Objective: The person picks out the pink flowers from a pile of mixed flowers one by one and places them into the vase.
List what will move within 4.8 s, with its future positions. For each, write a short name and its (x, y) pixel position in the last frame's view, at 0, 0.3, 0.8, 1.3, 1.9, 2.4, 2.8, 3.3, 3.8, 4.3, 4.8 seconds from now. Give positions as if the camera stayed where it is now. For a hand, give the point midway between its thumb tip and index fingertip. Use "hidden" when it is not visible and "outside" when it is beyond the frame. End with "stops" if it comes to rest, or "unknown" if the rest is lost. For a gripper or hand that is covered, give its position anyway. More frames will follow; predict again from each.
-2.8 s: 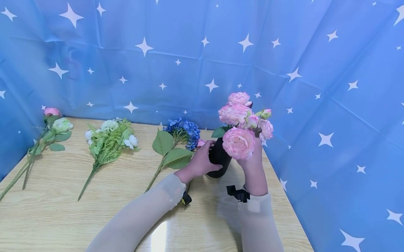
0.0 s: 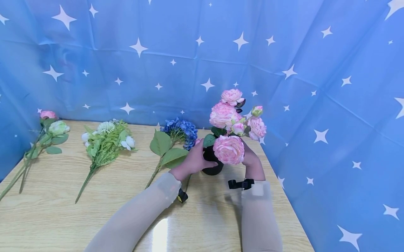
left hand: (220, 153) (220, 152) (219, 151) (220, 152) (218, 151) (217, 149) (214, 146) (194, 132) (199, 152) (200, 164) (194, 178)

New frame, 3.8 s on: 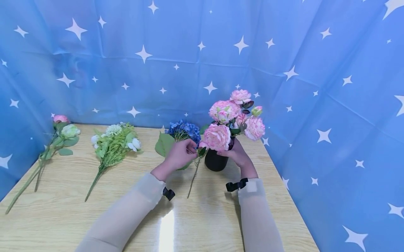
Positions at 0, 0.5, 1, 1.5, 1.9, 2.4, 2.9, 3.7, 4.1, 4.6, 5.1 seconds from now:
open pink rose: (199, 160) (199, 160) (198, 158) (197, 157) (197, 153) (193, 145) (185, 135) (175, 125) (173, 121) (170, 115) (172, 116)
left hand: (202, 152) (203, 164) (198, 178) (194, 174) (194, 171) (197, 163) (191, 155) (184, 147) (182, 144) stops
right hand: (225, 142) (225, 142) (224, 141) (224, 139) (226, 138) (226, 138) (226, 138) (232, 136) (243, 136) (268, 131) (286, 127)

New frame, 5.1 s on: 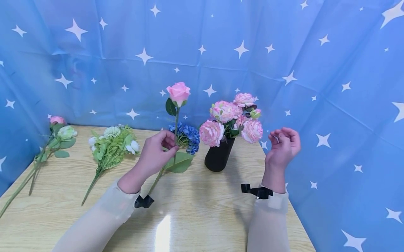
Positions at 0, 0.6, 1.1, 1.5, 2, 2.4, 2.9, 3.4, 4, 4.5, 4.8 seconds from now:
open pink rose: (177, 119) (186, 124) (199, 134) (206, 139) (211, 141) (212, 142) (218, 142) (245, 134) (261, 133) (267, 132) (271, 132)
left hand: (182, 145) (189, 151) (199, 163) (204, 168) (206, 170) (207, 171) (209, 174) (211, 178) (215, 157) (223, 147) (224, 150)
right hand: (286, 131) (257, 133) (227, 142) (216, 146) (214, 150) (214, 152) (221, 149) (246, 141) (262, 136) (266, 131) (269, 129)

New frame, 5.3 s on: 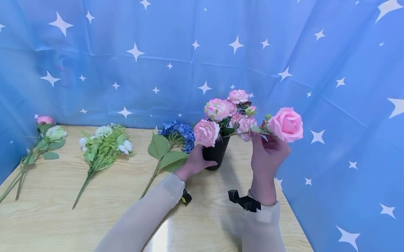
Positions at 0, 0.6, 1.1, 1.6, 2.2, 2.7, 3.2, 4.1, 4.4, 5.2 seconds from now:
open pink rose: (264, 130) (249, 129) (241, 126) (234, 128) (228, 131) stops
right hand: (263, 127) (250, 126) (241, 125) (234, 127) (231, 137) (228, 140) (230, 151) (228, 138) (225, 135) (222, 135)

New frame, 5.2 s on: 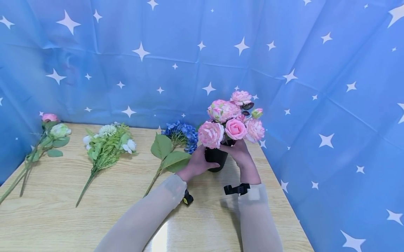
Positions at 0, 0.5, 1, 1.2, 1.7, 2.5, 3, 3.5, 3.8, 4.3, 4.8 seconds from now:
left hand: (221, 152) (220, 152) (217, 154) (214, 157) (195, 162) (154, 153) (128, 149) (93, 153) (66, 158) (36, 167) (28, 182)

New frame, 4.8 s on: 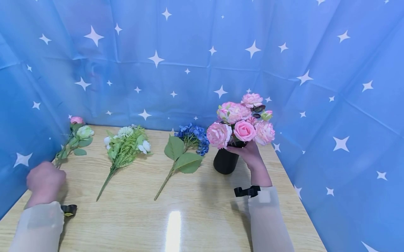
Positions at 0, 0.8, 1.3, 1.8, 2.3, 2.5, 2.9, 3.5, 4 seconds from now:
pink rosebud stem: (69, 141) (69, 143) (71, 144) (74, 136) (85, 130) (89, 129) (99, 123) (128, 113) (145, 102)
pale green rose stem: (66, 152) (67, 152) (70, 151) (74, 150) stops
left hand: (57, 176) (61, 180) (67, 181) (78, 171) (91, 166) (93, 165) (104, 160) (129, 153) (149, 145)
right hand: (238, 136) (238, 136) (237, 136) (238, 136) (238, 136) (238, 137) (240, 138) (246, 139) (255, 138)

